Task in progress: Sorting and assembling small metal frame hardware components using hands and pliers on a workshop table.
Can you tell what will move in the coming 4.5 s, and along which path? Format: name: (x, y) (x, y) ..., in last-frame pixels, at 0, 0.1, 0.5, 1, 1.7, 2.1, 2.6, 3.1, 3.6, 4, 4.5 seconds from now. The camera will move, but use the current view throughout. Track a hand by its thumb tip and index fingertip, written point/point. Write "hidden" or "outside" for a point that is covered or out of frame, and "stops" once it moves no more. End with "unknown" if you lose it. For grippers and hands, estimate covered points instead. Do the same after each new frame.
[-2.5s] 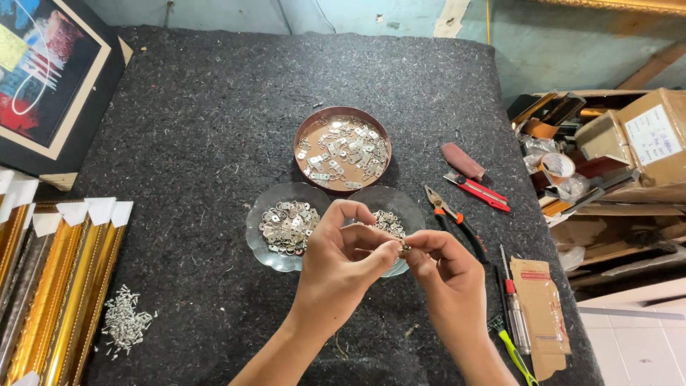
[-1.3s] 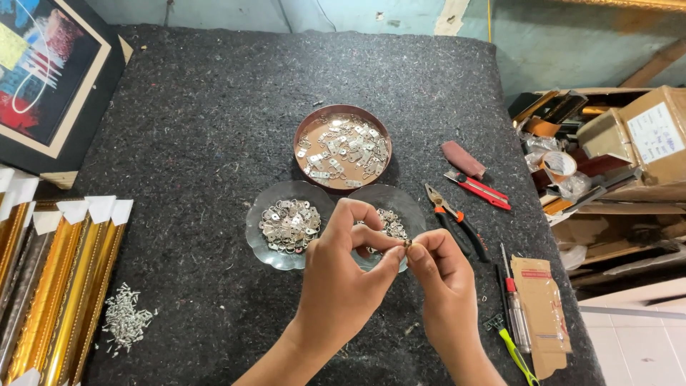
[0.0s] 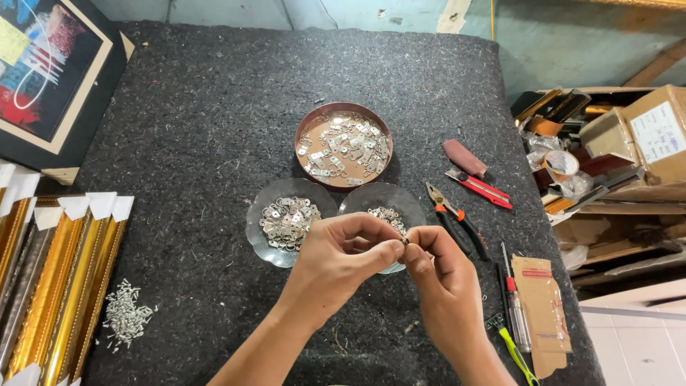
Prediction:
small metal ring frame hanger: (405, 242) (403, 243) (398, 234) (397, 239) (394, 253) (408, 239) (408, 235) (404, 232) (404, 234) (404, 231) (396, 230)
left hand: (401, 245)/(402, 247) (400, 245)/(401, 248) (395, 242)/(400, 231) (391, 239)/(395, 248) (393, 244)/(388, 265) (402, 239)/(405, 247) (398, 237)/(405, 243) (396, 232)/(403, 237) (398, 234)/(404, 238) (402, 243)/(404, 233) (389, 232)/(395, 239)
right hand: (411, 246)/(405, 255) (410, 248)/(404, 256) (404, 241)/(398, 247) (401, 244)/(409, 240) (401, 255)/(401, 260) (409, 251)/(413, 252) (411, 243)/(415, 248) (408, 240)/(405, 245) (409, 240)/(405, 243) (413, 238)/(407, 250) (403, 237)/(394, 253)

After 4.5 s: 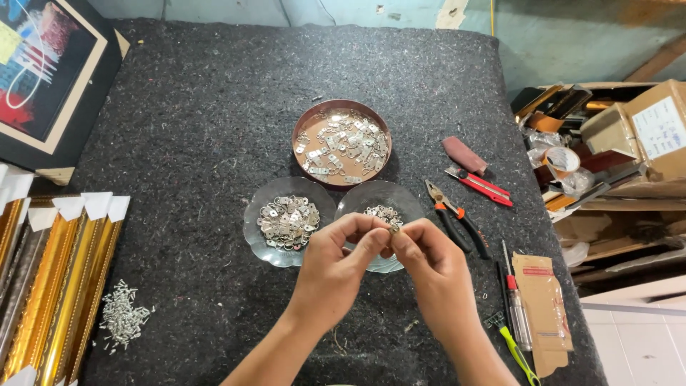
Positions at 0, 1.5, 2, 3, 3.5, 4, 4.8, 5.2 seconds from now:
pliers with black and orange handles: (452, 212) (280, 323) outside outside outside outside (458, 247) (451, 243)
small metal ring frame hanger: (393, 229) (268, 243) (204, 286) (365, 290) (374, 286) (378, 282) (368, 257) (383, 260)
left hand: (386, 232)/(392, 239) (264, 252)/(254, 233) (190, 290)/(203, 267) (356, 286)/(356, 263) (366, 282)/(372, 258) (374, 277)/(375, 257) (364, 266)/(370, 253) (384, 264)/(385, 259)
right hand: (400, 237)/(392, 253) (330, 315)/(304, 326) (279, 355)/outside (429, 341)/(473, 381) (442, 350)/outside (433, 347)/outside (453, 264)/(461, 254) (446, 266)/(454, 246)

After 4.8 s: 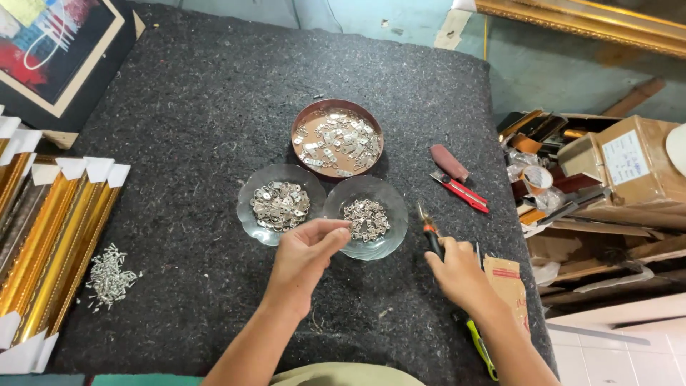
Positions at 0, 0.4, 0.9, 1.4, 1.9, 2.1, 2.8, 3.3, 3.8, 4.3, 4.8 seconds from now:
pliers with black and orange handles: (432, 234) (426, 230) (427, 216) stops
small metal ring frame hanger: (349, 226) (363, 232) (394, 240) (399, 238) (394, 235) (394, 237) hidden hidden (399, 252) (395, 252) (397, 245)
left hand: (346, 233)/(352, 224) (363, 235)/(365, 232) (390, 244)/(387, 242) (398, 241)/(395, 240) (397, 235)/(388, 236) (397, 235)/(392, 236) (399, 245)/(393, 247) (407, 249)/(401, 245) (405, 262)/(402, 263) (399, 258)/(386, 254) (396, 249)/(391, 246)
right hand: (427, 253)/(436, 246) (421, 255)/(430, 239) (405, 234)/(398, 255) (406, 229)/(403, 253) (402, 233)/(396, 250) (403, 234)/(397, 249) (408, 238)/(405, 259) (408, 230)/(409, 261) (405, 233)/(404, 254) (402, 241)/(400, 258) (402, 239)/(399, 251)

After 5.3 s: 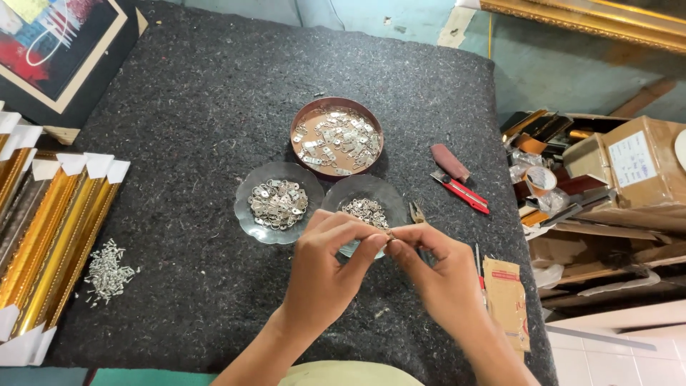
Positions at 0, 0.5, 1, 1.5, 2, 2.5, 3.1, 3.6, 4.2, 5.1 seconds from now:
pliers with black and orange handles: (419, 218) (419, 218) (419, 218) (419, 218) (419, 218) (426, 232) (452, 235) (410, 250) (388, 292) (410, 295)
small metal ring frame hanger: (389, 236) (390, 239) (398, 246) (397, 245) (385, 242) (350, 229) (363, 223) (354, 220) (361, 225) (367, 232)
left hand: (387, 240)/(385, 245) (384, 249)/(391, 237) (394, 250)/(397, 246) (396, 250)/(395, 249) (381, 242)/(383, 243) (350, 229)/(352, 228) (356, 227)/(366, 222) (353, 221)/(352, 220) (359, 219)/(358, 216) (364, 216)/(369, 216)
right hand: (391, 245)/(385, 244) (398, 246)/(390, 249) (403, 250)/(396, 260) (402, 250)/(396, 267) (390, 250)/(388, 263) (422, 259)/(429, 244) (453, 247)/(450, 251) (419, 255)/(404, 247) (397, 282)/(389, 289) (406, 289)/(400, 301)

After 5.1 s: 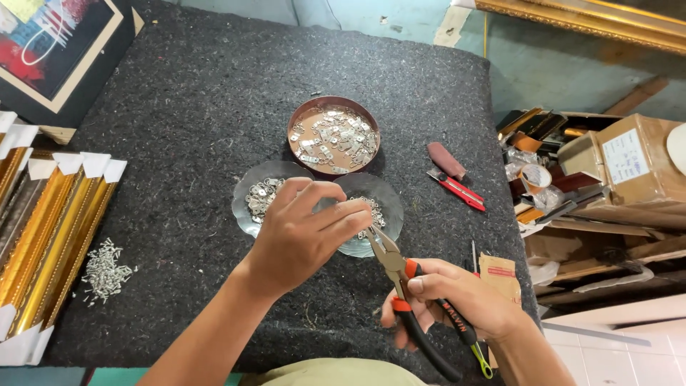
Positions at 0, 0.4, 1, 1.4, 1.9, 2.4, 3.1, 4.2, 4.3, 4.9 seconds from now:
pliers with black and orange handles: (409, 293) (413, 296) (414, 295) (429, 221) (425, 194) stops
small metal ring frame hanger: (367, 231) (368, 233) (356, 225) (344, 224) (349, 228) hidden hidden hidden hidden hidden
left hand: (363, 214)/(368, 214) (366, 219)/(368, 219) (358, 221)/(359, 223) (345, 225)/(347, 232) (351, 230)/(349, 237) (331, 205)/(343, 202) (228, 159)/(221, 142) (233, 146)/(226, 127) stops
right hand: (406, 287)/(399, 299) (407, 300)/(407, 311) (415, 295)/(400, 300) (425, 241)/(431, 230) (410, 230)/(428, 200) (411, 226)/(426, 198) (413, 222)/(420, 197) (356, 147)/(353, 143) (341, 144)/(336, 139) (317, 124)/(317, 117)

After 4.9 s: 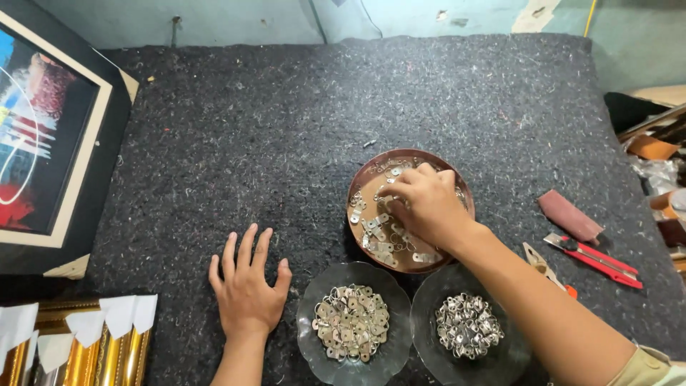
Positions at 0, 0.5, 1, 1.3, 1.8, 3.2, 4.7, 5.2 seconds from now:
right hand: (386, 207)/(384, 196) (366, 205)/(364, 194) (365, 203)/(369, 199) (377, 200)/(384, 195) (459, 261)/(443, 251) (423, 185)/(424, 169) (361, 191)/(365, 199) (363, 352)/(366, 361)

